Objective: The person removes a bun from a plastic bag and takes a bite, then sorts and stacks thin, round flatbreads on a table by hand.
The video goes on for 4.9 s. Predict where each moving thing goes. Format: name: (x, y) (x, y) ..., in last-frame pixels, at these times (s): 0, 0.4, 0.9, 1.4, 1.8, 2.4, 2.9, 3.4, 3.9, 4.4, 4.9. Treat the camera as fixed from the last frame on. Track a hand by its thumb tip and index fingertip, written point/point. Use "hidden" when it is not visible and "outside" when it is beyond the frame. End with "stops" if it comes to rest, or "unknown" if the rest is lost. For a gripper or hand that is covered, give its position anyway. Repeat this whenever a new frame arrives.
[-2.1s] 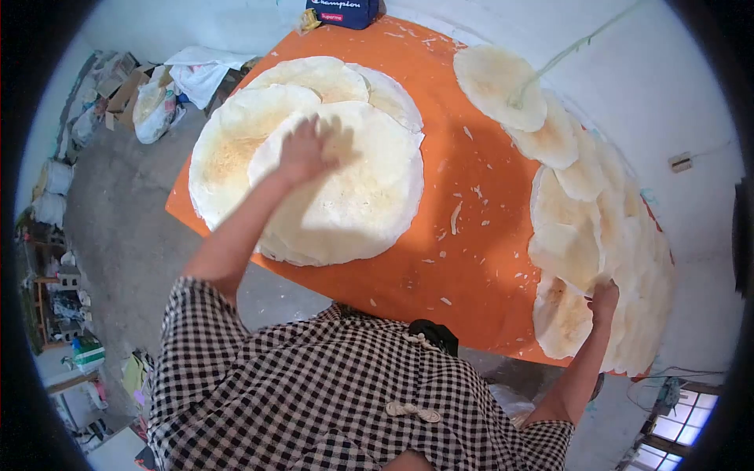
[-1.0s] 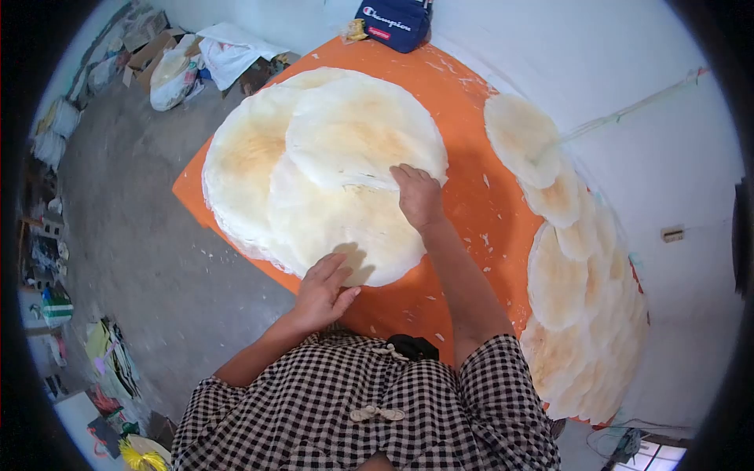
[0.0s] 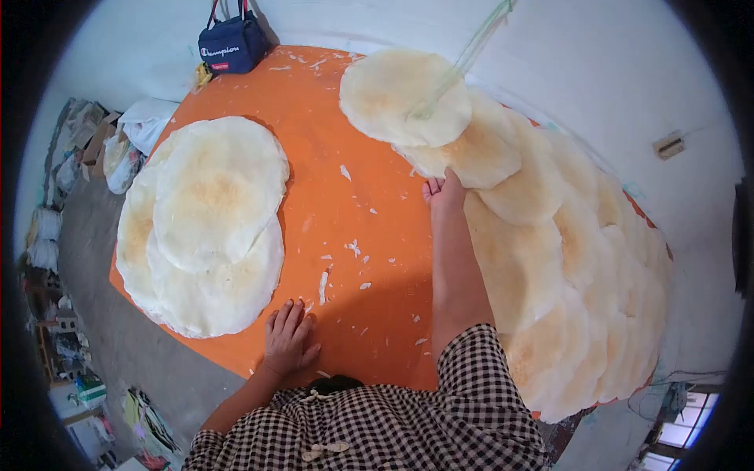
thin round flatbread: (404, 98) (404, 98) (404, 98) (367, 124) (359, 322) (357, 341) (354, 343) (342, 308) (272, 301) (165, 197) (130, 233)
thin round flatbread: hidden hidden hidden hidden hidden hidden hidden (459, 326) (493, 353) (478, 369) (263, 226)
thin round flatbread: (468, 146) (464, 181) (440, 231) stops
left hand: (317, 346)/(308, 318) (317, 344)/(307, 317) (317, 345)/(308, 316) (311, 340)/(303, 315) (282, 297)/(304, 293) (300, 330)/(313, 320) (304, 344)/(314, 333) (279, 296)/(289, 294) (231, 239)/(246, 231) (164, 232)/(171, 229) (154, 286)/(162, 286)
right hand: (450, 167)/(446, 170) (479, 217)/(477, 214) (443, 180)/(439, 163) (420, 149)/(412, 142) (414, 391)/(406, 370) (300, 361)/(309, 339) (323, 347)/(328, 332) (518, 351)/(514, 351) (526, 376)/(528, 367) (522, 368)/(519, 360) (190, 188)/(225, 174)

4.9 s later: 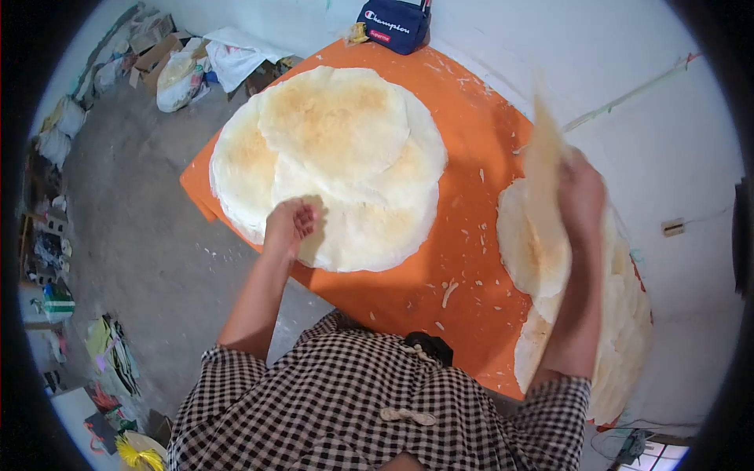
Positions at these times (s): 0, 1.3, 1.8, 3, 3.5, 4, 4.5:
thin round flatbread: (544, 188) (403, 166) (403, 166) (403, 166) (403, 166) (403, 166) hidden
thin round flatbread: (528, 241) (544, 238) (497, 287) (501, 277) (323, 114) (293, 139) hidden
thin round flatbread: hidden hidden hidden (549, 290) (555, 309) (563, 271) (339, 168)
left hand: (297, 199)/(307, 201) (406, 327)/(406, 325) (445, 259)/(457, 260) (472, 226)/(475, 228) (262, 139)/(268, 135) (250, 183)/(254, 186) (288, 302)/(295, 305)
right hand: (565, 155)/(564, 157) (522, 272)/(525, 263) (492, 347)/(493, 340) (571, 320)/(568, 321) (596, 335)/(595, 334) (606, 217)/(606, 200) (370, 232)/(356, 218)

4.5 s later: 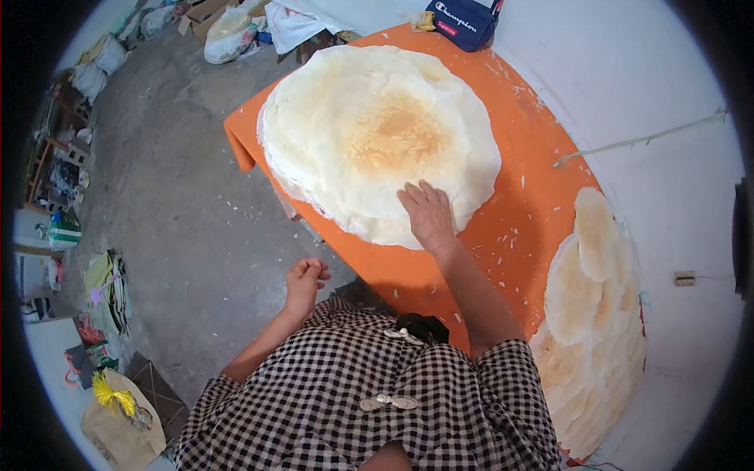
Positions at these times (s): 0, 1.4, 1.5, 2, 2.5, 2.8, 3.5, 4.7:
thin round flatbread: (395, 141) (405, 152) stops
thin round flatbread: (571, 291) (566, 283) (543, 286) (528, 315) (526, 226) (450, 85) (385, 89) hidden
thin round flatbread: hidden hidden hidden hidden (555, 323) (545, 329) (570, 181) (426, 117)
left hand: (317, 261)/(323, 265) (448, 291)/(445, 281) (478, 269)/(473, 273) (509, 294)/(507, 297) (548, 164)/(546, 174) (397, 47)/(408, 52) (407, 227)/(406, 205) (409, 285)/(422, 267)
right hand: (415, 208)/(404, 191) (551, 317)/(554, 308) (525, 332)/(533, 318) (495, 318)/(524, 305) (587, 367)/(591, 358) (591, 356)/(595, 347) (589, 132)/(589, 106) (522, 358)/(544, 353)

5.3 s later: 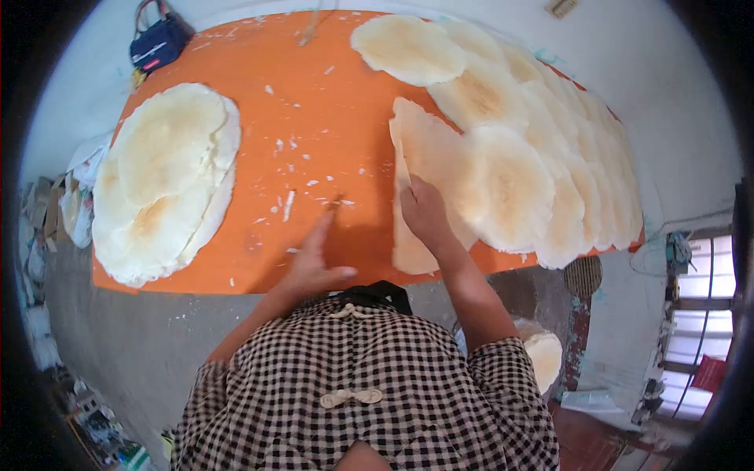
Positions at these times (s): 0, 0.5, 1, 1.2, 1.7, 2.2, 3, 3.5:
thin round flatbread: (430, 188) (236, 141) (165, 199) (157, 206) (149, 201) stops
thin round flatbread: (507, 188) (507, 188) (507, 188) (507, 188) (507, 188) (508, 183) (447, 188) (346, 109)
left hand: (347, 265)/(325, 215) (166, 164)/(182, 155) (123, 240)/(128, 236) (113, 240)/(97, 238) (301, 218)/(301, 212) (432, 222)/(423, 208) (427, 196)/(427, 195) (276, 104)/(282, 121)
right hand: (401, 190)/(407, 188) (291, 163)/(294, 158) (273, 193)/(277, 190) (266, 210)/(269, 208) (473, 224)/(490, 207) (496, 180)/(499, 179) (439, 173)/(428, 171) (518, 122)/(513, 120)

